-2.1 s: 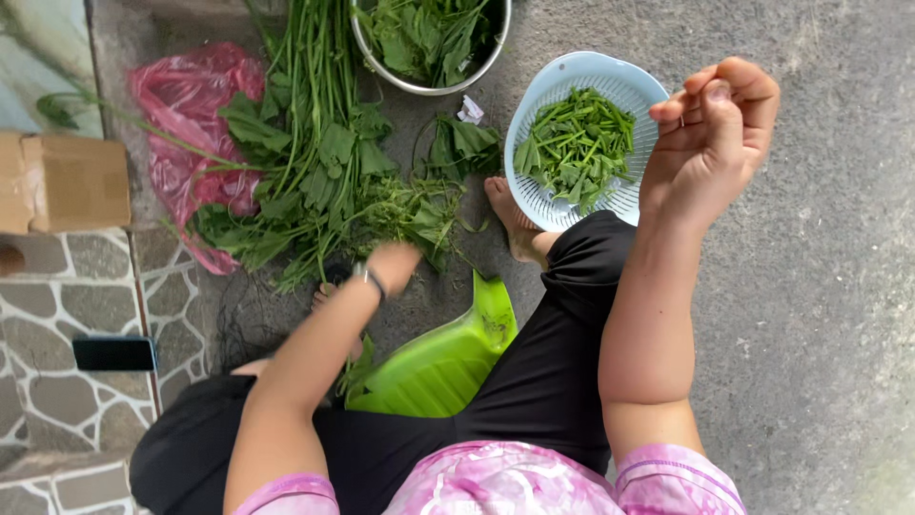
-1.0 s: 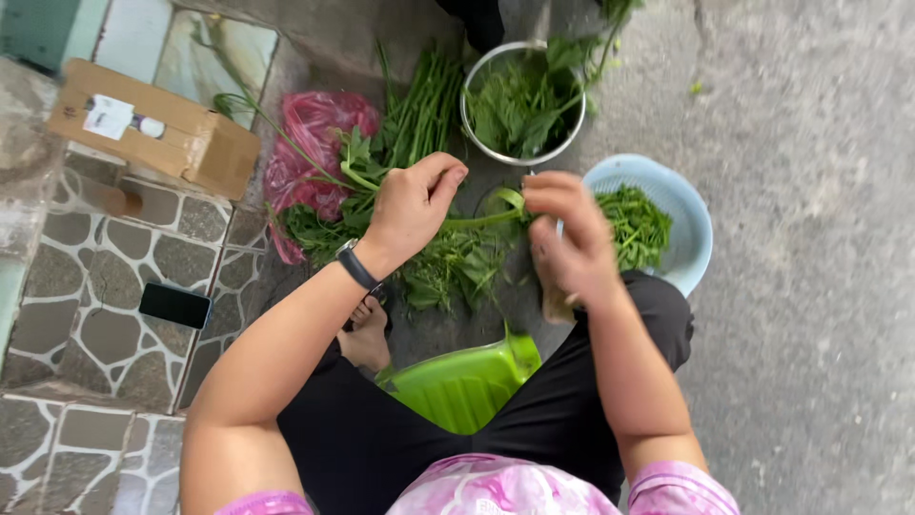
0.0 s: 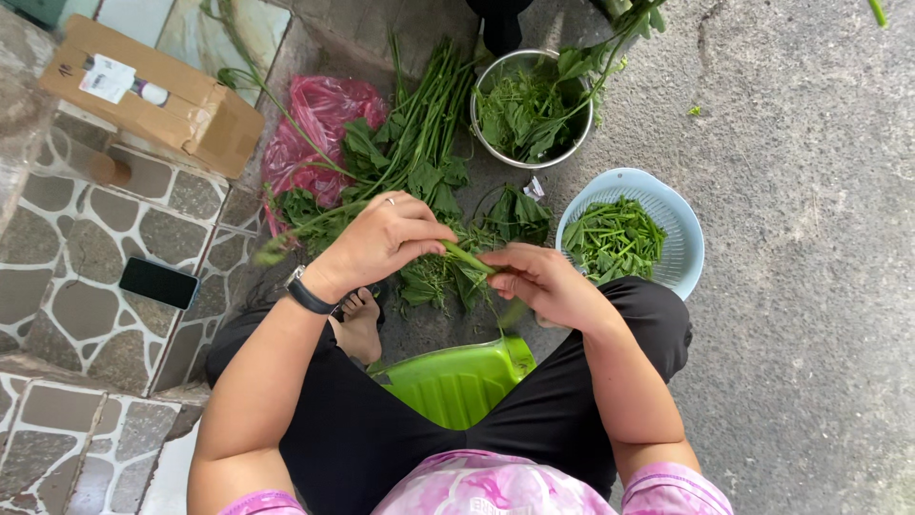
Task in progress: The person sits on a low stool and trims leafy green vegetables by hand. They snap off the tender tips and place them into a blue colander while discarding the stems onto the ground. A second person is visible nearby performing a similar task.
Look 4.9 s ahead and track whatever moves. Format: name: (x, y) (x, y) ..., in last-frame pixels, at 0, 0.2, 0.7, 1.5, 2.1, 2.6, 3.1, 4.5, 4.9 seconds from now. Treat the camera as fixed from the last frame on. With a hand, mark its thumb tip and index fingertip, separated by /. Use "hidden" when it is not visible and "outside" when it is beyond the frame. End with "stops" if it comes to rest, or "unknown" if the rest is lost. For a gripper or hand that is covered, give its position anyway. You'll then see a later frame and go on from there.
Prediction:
leafy green vegetable shoot: (455, 250) (453, 250) (458, 256) (459, 280) (463, 265) (468, 273) (466, 264) (464, 254) (453, 249)
left hand: (445, 250)/(451, 240) (440, 245)/(441, 235) (444, 251)/(467, 236) (460, 248)/(474, 239) (458, 241)/(469, 242) (465, 251)/(475, 239) (456, 243)/(466, 241) (457, 244)/(460, 237) (442, 231)/(447, 232)
right hand: (493, 276)/(482, 263) (485, 278)/(481, 271) (456, 266)/(452, 264) (460, 267)/(459, 264) (464, 268)/(464, 271) (477, 270)/(481, 275) (479, 275)/(485, 279) (467, 278)/(467, 274) (458, 280)/(462, 281)

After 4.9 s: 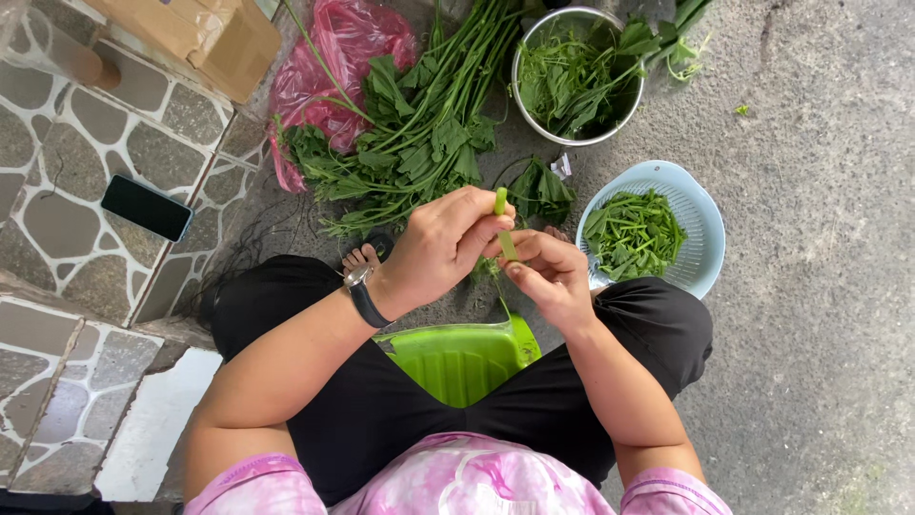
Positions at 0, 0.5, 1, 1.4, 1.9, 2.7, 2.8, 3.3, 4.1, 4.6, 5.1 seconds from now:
leafy green vegetable shoot: (505, 235) (509, 227) (517, 218) (506, 203) (494, 188) (514, 201) (527, 211) (398, 232) (518, 225) (519, 240) (517, 223)
left hand: (507, 218)/(509, 218) (509, 228)/(518, 223) (515, 232)/(521, 228) (514, 219)/(512, 220) (495, 197)/(502, 203) (498, 205)/(522, 186) (503, 216)/(531, 195) (516, 234)/(517, 211) (513, 235)/(527, 212) (515, 248)/(543, 216) (498, 229)/(529, 189)
right hand: (498, 266)/(501, 267) (497, 280)/(495, 240) (504, 257)/(495, 249) (498, 256)/(489, 251) (490, 261)/(484, 263) (569, 229)/(564, 216) (557, 235)/(544, 220) (539, 226)/(531, 215) (594, 218)/(598, 198) (550, 246)/(531, 236) (522, 238)/(530, 210)

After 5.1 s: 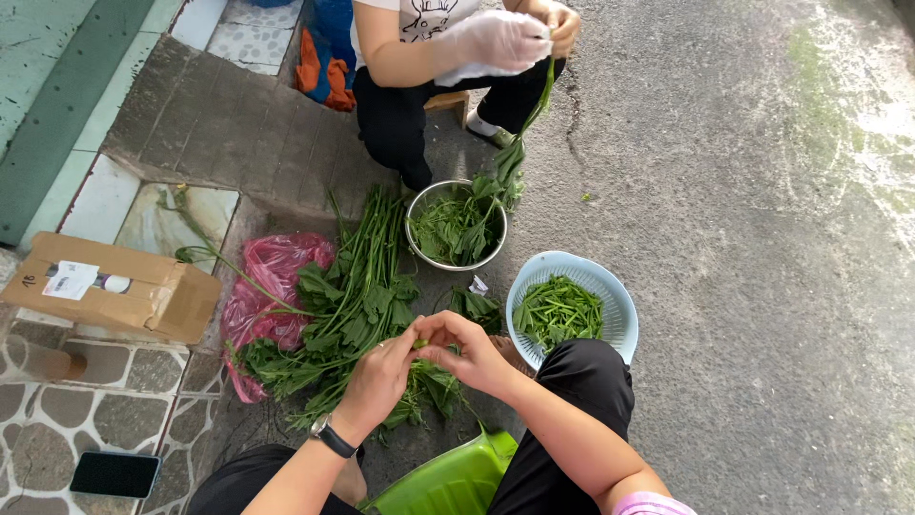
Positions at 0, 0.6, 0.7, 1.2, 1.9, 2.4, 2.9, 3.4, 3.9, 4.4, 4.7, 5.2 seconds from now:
leafy green vegetable shoot: (419, 345) (359, 326) (422, 346) (414, 347) (412, 352) (404, 352) (384, 337) (121, 355) (289, 354) (298, 392) (325, 370) (314, 371)
left hand: (415, 357)/(421, 317) (416, 345)/(429, 319) (406, 348)/(425, 320) (418, 353)/(420, 331) (400, 337)/(417, 340) (382, 330)/(403, 330) (363, 313)/(376, 316) outside (294, 321)/(288, 292) (420, 358)/(424, 345) (419, 363)/(422, 348) (416, 364)/(419, 351)
right hand: (421, 353)/(416, 331) (419, 356)/(420, 356) (419, 355)/(418, 355) (416, 355)/(415, 362) (410, 369)/(408, 373) (413, 374)/(411, 377) (402, 372)/(403, 377) (456, 394)/(447, 394) (435, 353)/(432, 350) (431, 342)/(424, 335) (425, 344)/(420, 337) (424, 352)/(422, 340)

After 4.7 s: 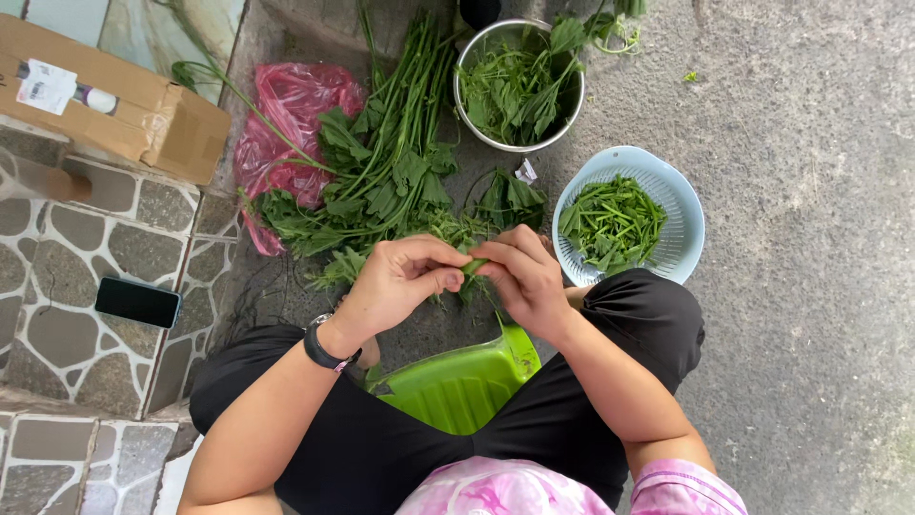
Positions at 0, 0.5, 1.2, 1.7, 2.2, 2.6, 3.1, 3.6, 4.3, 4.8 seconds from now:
leafy green vegetable shoot: (350, 269) (337, 268) (301, 213) (315, 219) (460, 277) (461, 286) (459, 284) (462, 284) (452, 280) (445, 236)
left hand: (463, 277)/(469, 260) (459, 277)/(465, 263) (451, 270)/(464, 280) (449, 289)/(462, 299) (452, 284)/(466, 264) (456, 272)/(458, 284) (446, 261)/(453, 278) (444, 258)/(453, 275) (437, 248)/(446, 262) (451, 237)/(448, 230)
right hand: (477, 262)/(471, 250) (473, 269)/(473, 254) (540, 244)/(527, 231) (470, 302)/(466, 303) (462, 280)/(455, 284) (455, 289)/(456, 293) (464, 290)/(462, 295) (466, 288)/(467, 294) (466, 290)/(461, 298) (444, 257)/(440, 258)

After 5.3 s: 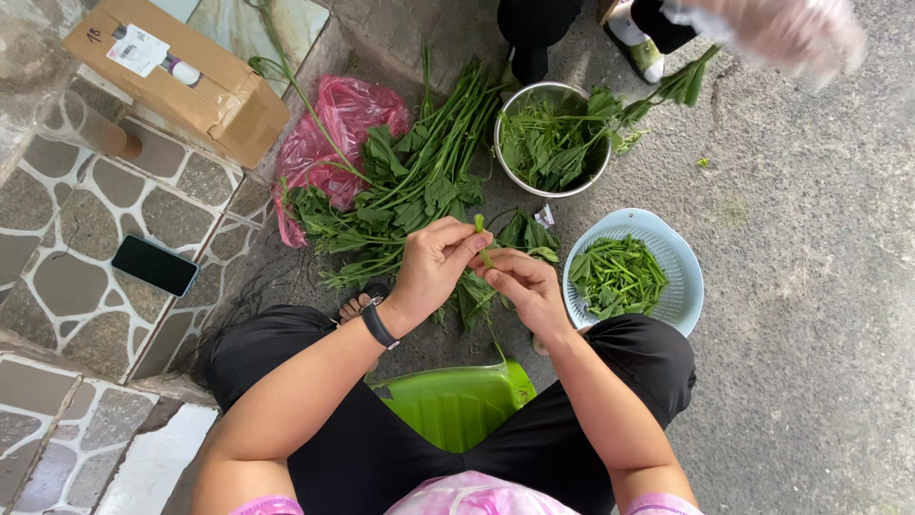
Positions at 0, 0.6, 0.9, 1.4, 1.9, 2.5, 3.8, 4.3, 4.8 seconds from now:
leafy green vegetable shoot: (485, 255) (487, 251) (498, 247) (480, 241) (471, 246) (464, 243) (187, 115) (493, 261) (504, 274)
left hand: (484, 234)/(488, 235) (499, 248)/(495, 239) (492, 250)/(496, 244) (480, 227)/(483, 234) (469, 218)/(478, 231) (452, 207)/(469, 222) (219, 142)/(233, 142) (480, 263)/(486, 258) (494, 275)/(501, 271)
right hand: (481, 273)/(475, 276) (489, 267)/(480, 270) (489, 268)/(485, 264) (483, 283)/(473, 281) (482, 278)/(475, 282) (474, 277)/(470, 285) (483, 281)/(495, 277) (516, 264)/(507, 256) (513, 280)/(508, 276)

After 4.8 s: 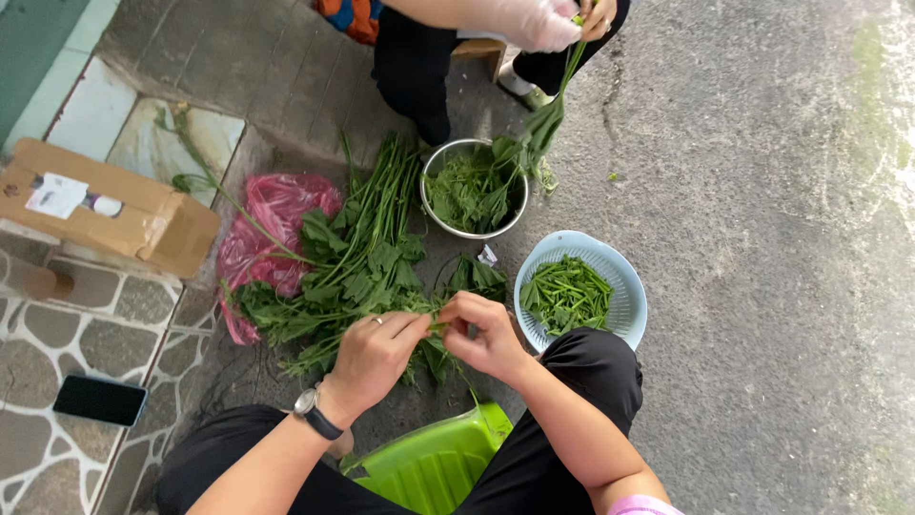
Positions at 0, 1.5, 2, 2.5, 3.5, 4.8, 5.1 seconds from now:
leafy green vegetable shoot: (433, 325) (429, 319) (416, 314) (428, 310) (234, 259) (426, 342) (424, 335)
left hand: (424, 328)/(429, 324) (411, 306)/(417, 315) (395, 299)/(407, 307) (417, 312)/(420, 301) (226, 249)/(223, 219) (412, 336)/(432, 317) (426, 339)/(435, 313)
right hand: (444, 328)/(437, 326) (459, 324)/(460, 321) (458, 316)/(458, 313) (418, 333)/(425, 335) (472, 322)/(469, 324) (422, 348)/(421, 346) (429, 344)/(429, 340)

